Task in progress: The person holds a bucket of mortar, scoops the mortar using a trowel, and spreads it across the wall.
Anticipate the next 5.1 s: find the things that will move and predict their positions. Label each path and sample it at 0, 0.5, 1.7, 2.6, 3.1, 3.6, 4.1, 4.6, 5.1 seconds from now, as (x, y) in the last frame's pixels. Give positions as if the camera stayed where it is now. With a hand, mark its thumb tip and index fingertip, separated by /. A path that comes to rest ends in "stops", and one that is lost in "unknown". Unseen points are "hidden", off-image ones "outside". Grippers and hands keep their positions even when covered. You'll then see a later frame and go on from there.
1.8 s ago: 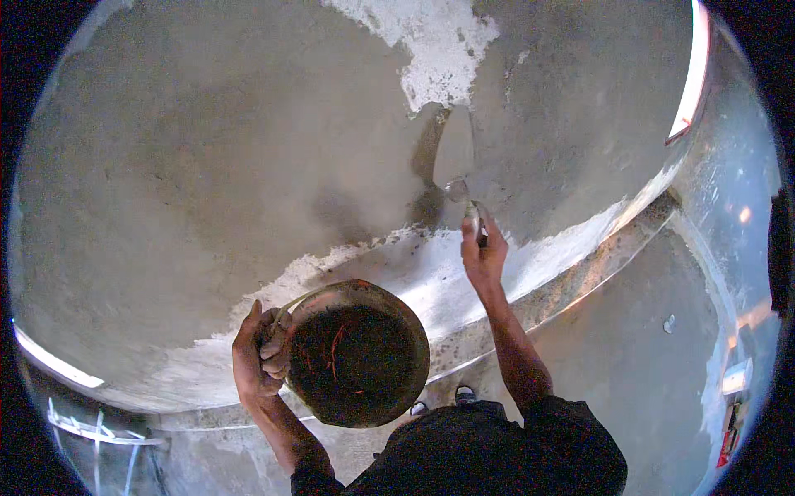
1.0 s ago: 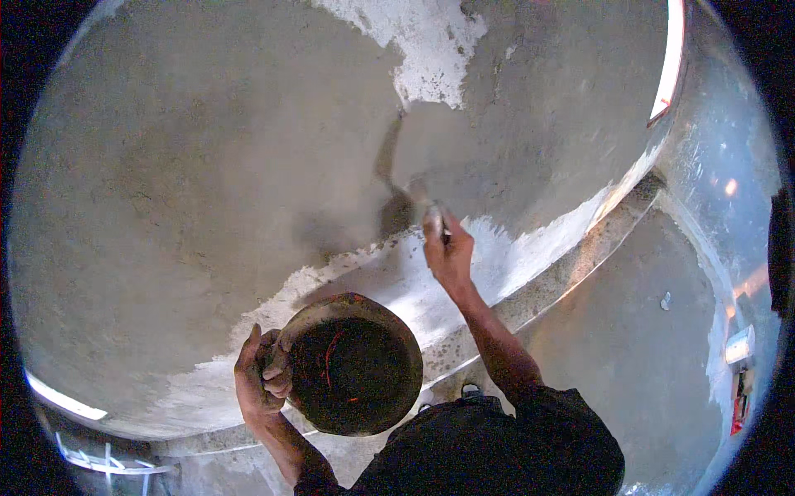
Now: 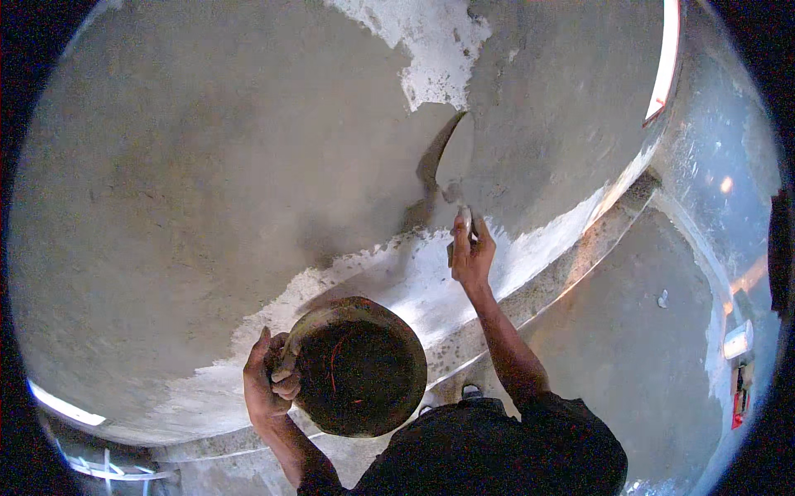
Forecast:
pointed metal trowel: (457, 171) (412, 195) (352, 210) (453, 187) (398, 206) (352, 223) (447, 190) (440, 179) (346, 193)
left hand: (259, 328)/(286, 347) (259, 332)/(283, 351) (259, 339)/(287, 358) (261, 347)/(288, 360) (261, 346)/(286, 360) (263, 344)/(289, 357) (271, 346)/(295, 364) stops
right hand: (454, 225)/(455, 217) (421, 241)/(418, 236) (388, 258)/(391, 242) (445, 230)/(442, 231) (410, 256)/(409, 247) (382, 271)/(384, 252) (440, 234)/(437, 230) (433, 230)/(432, 230) (381, 249)/(380, 239)

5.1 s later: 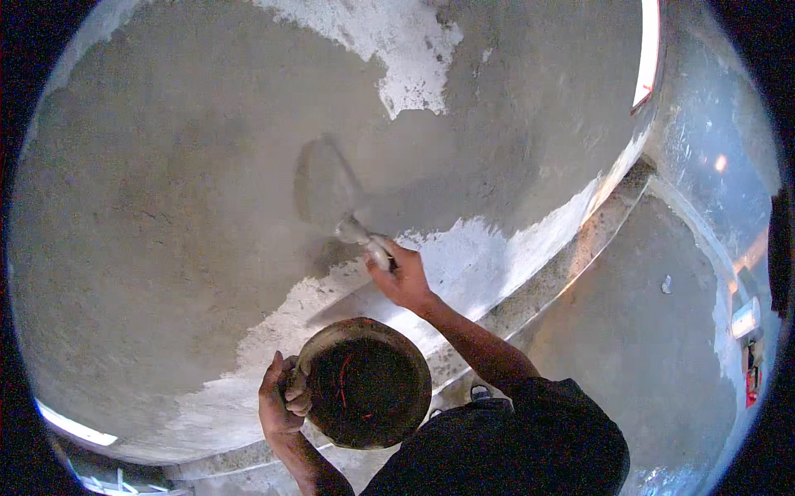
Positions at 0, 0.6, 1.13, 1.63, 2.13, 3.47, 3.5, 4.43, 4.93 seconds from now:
mortar bucket: (364, 383) (363, 384) (360, 386) (343, 393) (309, 413) (361, 404) (363, 404) (363, 389) (341, 379)
pointed metal trowel: (338, 202) (329, 213) (449, 165) (420, 249) (417, 357) (463, 338) (465, 337) (473, 325) (471, 311)
left hand: (272, 354)/(296, 369) (274, 355)/(301, 372) (277, 357)/(302, 373) (286, 360)/(293, 377) (269, 361)/(280, 374) (247, 320)/(275, 336) (251, 317)/(279, 333) (255, 284)/(284, 308) (226, 292)/(256, 307)
right hand: (375, 254)/(373, 245) (368, 259)/(367, 244) (463, 192)/(451, 203) (460, 279)/(431, 304) (455, 372)/(453, 358) (498, 348)/(495, 335) (500, 349)/(496, 336) (501, 340)/(496, 330) (500, 336)/(498, 329)

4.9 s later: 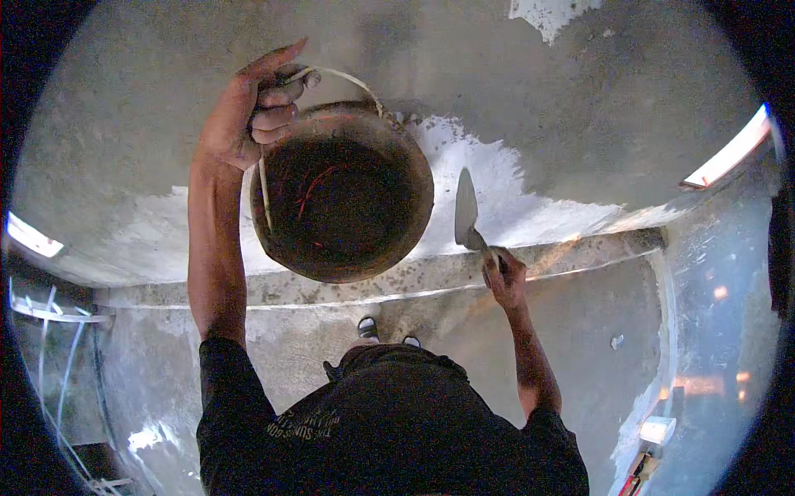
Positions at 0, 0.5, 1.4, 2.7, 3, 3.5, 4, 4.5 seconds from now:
mortar bucket: (343, 192) (343, 197) (339, 188) (327, 195) (338, 207) (337, 216) (316, 211) (335, 226)
pointed metal trowel: (470, 223) (460, 244) (478, 232) (469, 243) (486, 208) (464, 241) (422, 265) (539, 113)
left hand: (285, 50)/(304, 78) (300, 47)/(314, 83) (280, 46)/(295, 82) (283, 58)/(301, 85) (284, 57)/(307, 85) (289, 43)/(317, 76) (266, 79)/(281, 109) (252, 130)/(274, 160)
right hand: (484, 260)/(484, 254) (476, 273)/(478, 268) (503, 262)/(505, 254) (500, 264)/(491, 269) (513, 238)/(501, 240) (489, 268)/(482, 264) (451, 298)/(444, 302) (519, 154)/(517, 146)

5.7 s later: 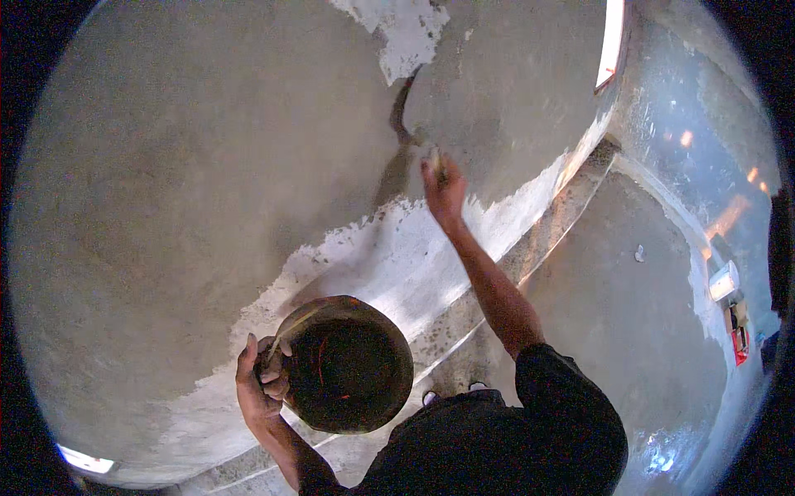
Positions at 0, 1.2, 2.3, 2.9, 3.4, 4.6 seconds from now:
mortar bucket: (344, 363) (362, 348) (387, 344) (416, 338) (447, 331) (407, 340)
pointed metal trowel: (422, 124) (416, 123) (447, 118) (435, 130) (441, 137) (389, 328)
left hand: (244, 333)/(278, 351) (266, 316)/(295, 332) (291, 311)/(322, 328) (312, 312)/(348, 328) (339, 307)/(377, 325) (335, 276)/(370, 294)
right hand: (426, 162)/(437, 156) (418, 168)/(428, 162) (439, 170)/(447, 165) (441, 176)/(451, 166) (452, 178)/(457, 168) (401, 320)/(382, 310)

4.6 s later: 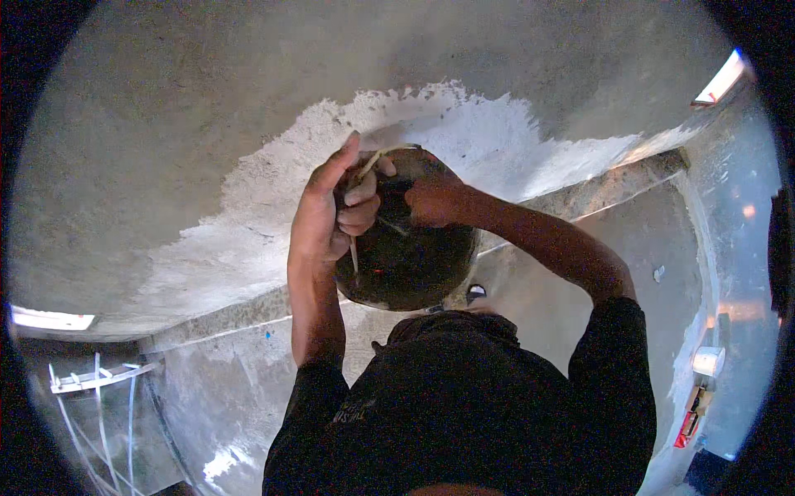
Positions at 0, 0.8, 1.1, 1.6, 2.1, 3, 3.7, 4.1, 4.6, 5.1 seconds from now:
mortar bucket: (405, 238) (430, 232) (429, 209) (420, 194) (423, 203) (397, 218) (404, 224) (406, 226) (410, 217) (413, 219)
pointed metal trowel: (393, 218) (403, 241) (403, 238) (476, 197) (544, 70) (513, 43) (509, 37) (518, 52) (485, 77) (451, 55)
left hand: (345, 134)/(382, 169) (388, 129)/(408, 166) (391, 122)/(411, 160) (343, 123)/(385, 148) (345, 138)/(373, 168) (323, 163)/(350, 190) (338, 165)/(365, 188) (339, 168)/(363, 193) (346, 161)/(369, 187) (347, 161)/(372, 188)
right hand: (409, 213)/(392, 195) (425, 242)/(430, 231) (432, 238)/(448, 233) (524, 230)/(513, 216) (548, 117)/(539, 112) (509, 81)/(509, 81) (505, 73)/(492, 84) (515, 92)/(505, 101) (495, 117)/(492, 122) (466, 98)/(470, 107)

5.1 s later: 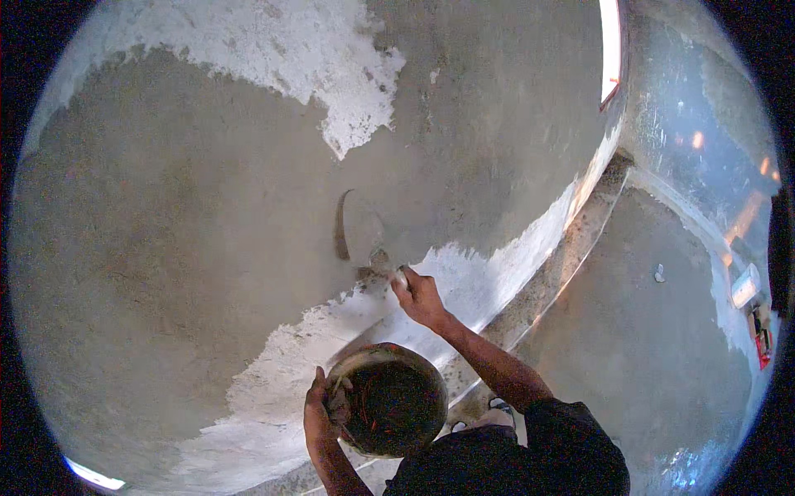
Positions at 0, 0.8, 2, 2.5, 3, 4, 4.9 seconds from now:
mortar bucket: (386, 399) (391, 389) (436, 377) (461, 365) (467, 366) (440, 389) (388, 407)
pointed metal trowel: (369, 239) (393, 232) (437, 157) (465, 231) (485, 312) (427, 335) hidden
left hand: (316, 370)/(344, 385) (316, 364)/(342, 377) (360, 362)/(387, 374) (390, 346)/(409, 358) (385, 334)/(413, 342) (340, 327)/(368, 349) (322, 304)/(356, 335)
right hand: (396, 276)/(404, 279) (411, 272)/(417, 264) (454, 200)/(461, 199) (483, 268)/(492, 264) (524, 304)/(522, 287) (465, 316)/(457, 309) (380, 346)/(375, 348)

